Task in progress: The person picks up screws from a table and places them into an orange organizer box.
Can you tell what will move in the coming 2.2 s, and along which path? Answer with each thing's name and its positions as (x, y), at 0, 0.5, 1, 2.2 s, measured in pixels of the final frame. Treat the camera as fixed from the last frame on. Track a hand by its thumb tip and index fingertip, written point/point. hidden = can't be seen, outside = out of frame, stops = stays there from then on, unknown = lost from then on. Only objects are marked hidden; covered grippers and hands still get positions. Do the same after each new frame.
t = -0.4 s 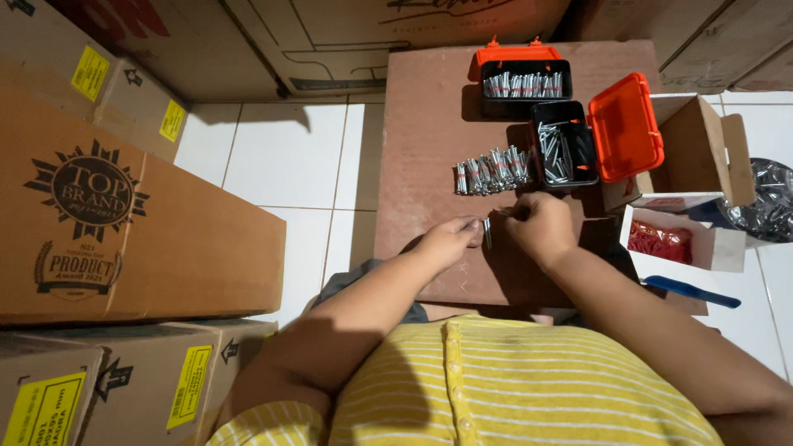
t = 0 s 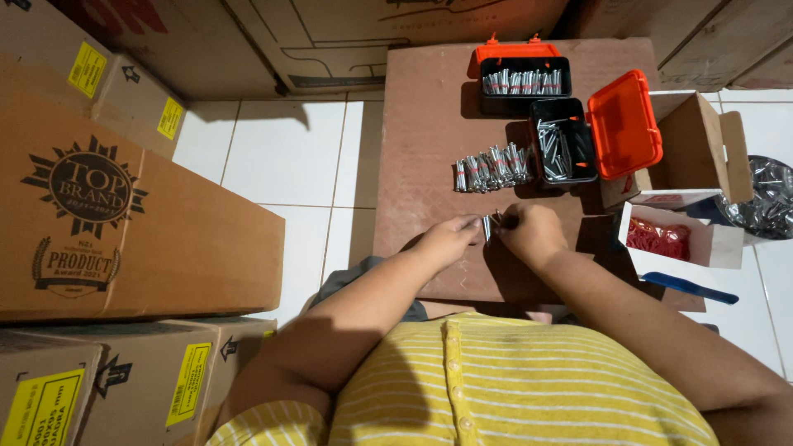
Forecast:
right hand: (501, 230)/(504, 221) (497, 233)/(499, 221) (557, 155)/(553, 142) (529, 179)/(538, 173)

